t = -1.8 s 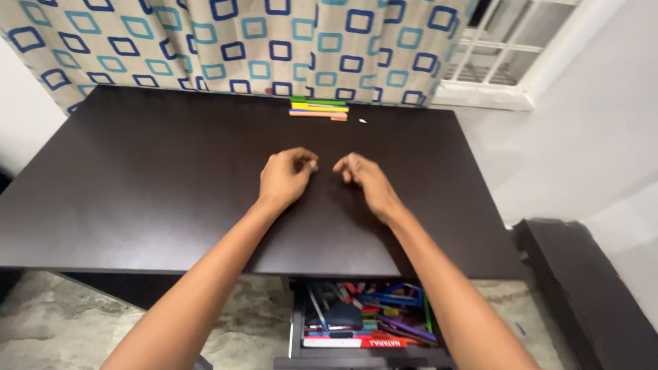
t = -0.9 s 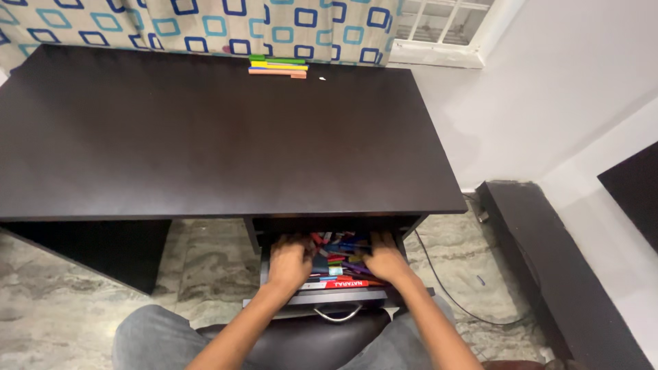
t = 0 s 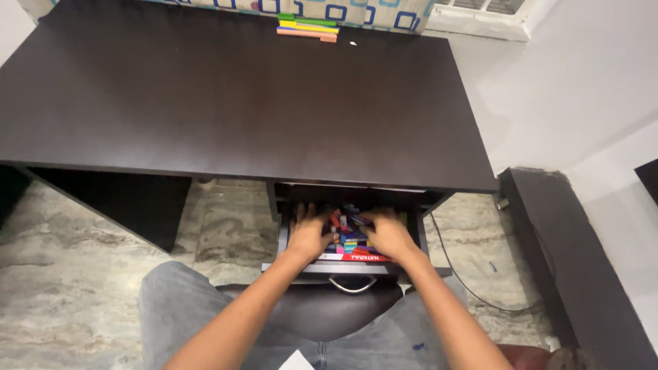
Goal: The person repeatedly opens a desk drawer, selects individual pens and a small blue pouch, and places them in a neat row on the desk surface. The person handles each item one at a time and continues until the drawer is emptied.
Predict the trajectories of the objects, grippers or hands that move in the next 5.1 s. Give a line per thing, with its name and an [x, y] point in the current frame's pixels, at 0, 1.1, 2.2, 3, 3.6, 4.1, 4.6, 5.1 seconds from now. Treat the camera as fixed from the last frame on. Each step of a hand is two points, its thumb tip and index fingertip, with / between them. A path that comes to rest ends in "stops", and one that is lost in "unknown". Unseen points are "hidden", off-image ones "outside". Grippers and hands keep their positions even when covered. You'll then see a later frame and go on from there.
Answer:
purple pen: hidden [372, 219] [322, 92] [308, 30] [307, 35] [306, 29] stops
left hand: [337, 238]/[335, 208] [336, 215]/[335, 202] [289, 89]/[289, 81] [277, 31]/[277, 18] [284, 34]/[271, 12] [309, 58]/[306, 48] [344, 161]/[347, 156] [349, 248]/[352, 236]
right hand: [364, 228]/[362, 214] [386, 228]/[386, 219] [352, 99]/[357, 92] [341, 39]/[344, 33] [338, 39]/[343, 29] [336, 58]/[338, 59] [355, 152]/[349, 156] [394, 238]/[391, 237]

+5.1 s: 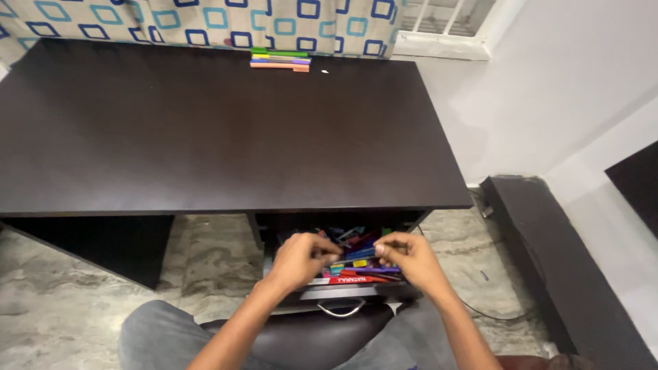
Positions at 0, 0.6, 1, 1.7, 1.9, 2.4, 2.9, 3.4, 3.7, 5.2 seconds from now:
blue pouch: hidden hidden hidden [311, 251] [307, 250] [327, 255] [333, 250] [342, 249] [330, 246] [345, 231]
left hand: [335, 262]/[337, 251] [326, 265]/[323, 241] [324, 256]/[326, 234] [296, 239]/[302, 230] [296, 233]/[301, 227] [326, 233]/[320, 235] [324, 254]/[319, 236] [325, 239]/[321, 240] [307, 233]/[303, 231] [303, 218]/[301, 222]
right hand: [378, 249]/[376, 249] [350, 256]/[352, 243] [351, 263]/[348, 254] [325, 257]/[321, 247] [325, 253]/[321, 247] [354, 247]/[347, 244] [364, 242]/[364, 242] [360, 258]/[360, 239] [344, 252]/[352, 226] [410, 186]/[411, 171]

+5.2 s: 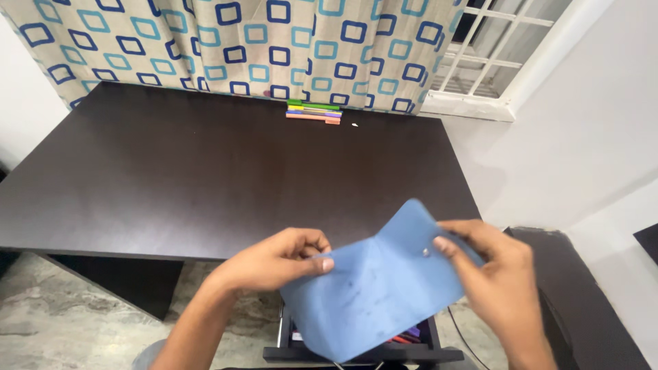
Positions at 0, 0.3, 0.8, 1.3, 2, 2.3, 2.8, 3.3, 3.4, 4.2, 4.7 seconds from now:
blue pouch: [378, 285] [405, 198] [365, 199] [395, 172] [394, 135] stops
left hand: [332, 264]/[329, 267] [342, 199]/[327, 202] [349, 191]/[363, 189] [371, 154]/[381, 165] [388, 163]/[374, 134] [382, 157]/[372, 135] [385, 175]/[385, 158] [377, 227]/[381, 214] [376, 245]/[379, 234] [321, 297]/[324, 283] [324, 296]/[326, 285]
right hand: [440, 241]/[441, 225] [472, 206]/[489, 206] [384, 250]/[381, 242] [401, 178]/[422, 161] [408, 144]/[421, 123] [412, 149]/[423, 122] [394, 169]/[411, 142] [380, 233]/[381, 211] [384, 247]/[379, 231] [352, 291]/[339, 279] [366, 299]/[357, 292]

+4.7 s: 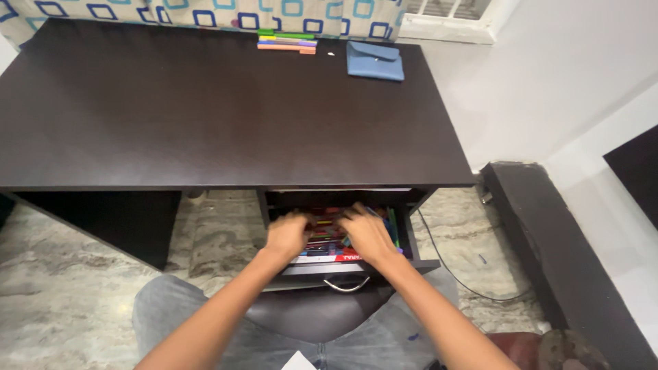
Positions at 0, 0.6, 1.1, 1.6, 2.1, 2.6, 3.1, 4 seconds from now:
brown pen: hidden [346, 163] [320, 112] [289, 60] [285, 38] stops
left hand: [310, 233]/[311, 224] [326, 168]/[330, 153] [298, 111]/[291, 99] [266, 70]/[259, 51] [271, 60]/[251, 27] [273, 65]/[247, 30] [311, 95]/[312, 93] [356, 212]/[356, 208]
right hand: [349, 231]/[340, 226] [381, 171]/[379, 162] [351, 125]/[352, 116] [324, 75]/[325, 68] [318, 48]/[319, 42] [316, 49]/[312, 42] [316, 85]/[309, 77] [382, 233]/[379, 227]

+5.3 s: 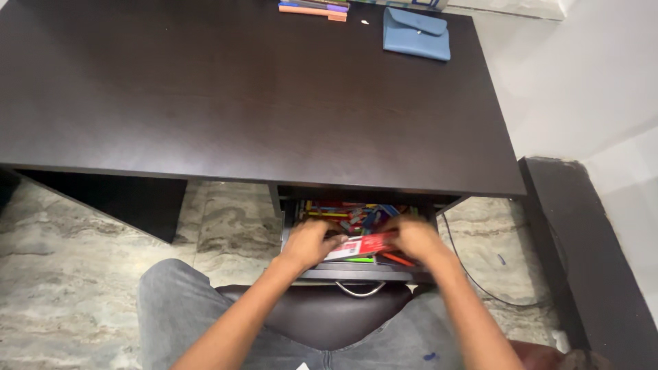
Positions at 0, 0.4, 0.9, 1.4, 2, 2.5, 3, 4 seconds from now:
red and white Nataraj pencil box: [355, 247] [367, 217] [367, 211] [367, 211] [367, 211] [367, 211] [367, 211] hidden
left hand: [343, 242]/[334, 235] [323, 235]/[326, 204] [304, 214]/[316, 204] [299, 213]/[314, 203] [299, 213]/[314, 203] [306, 211]/[321, 205] [312, 210]/[326, 204] [326, 192]/[321, 191]
right hand: [387, 241]/[383, 231] [406, 220]/[406, 211] [341, 249]/[332, 235] [347, 234]/[347, 228] [334, 231]/[327, 219] [350, 234]/[346, 232] [346, 229]/[343, 228] [373, 220]/[371, 209]

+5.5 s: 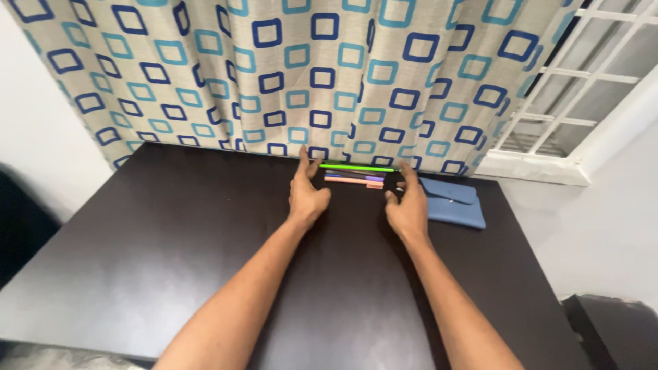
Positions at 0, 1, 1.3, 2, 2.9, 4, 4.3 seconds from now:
left hand: [322, 195]/[300, 145] [325, 201]/[321, 169] [350, 258]/[352, 228] outside outside/[365, 357] outside outside/[361, 369]
right hand: [390, 194]/[404, 163] [386, 193]/[388, 177] [378, 252]/[378, 240] outside outside/[421, 368] outside outside/[384, 364]

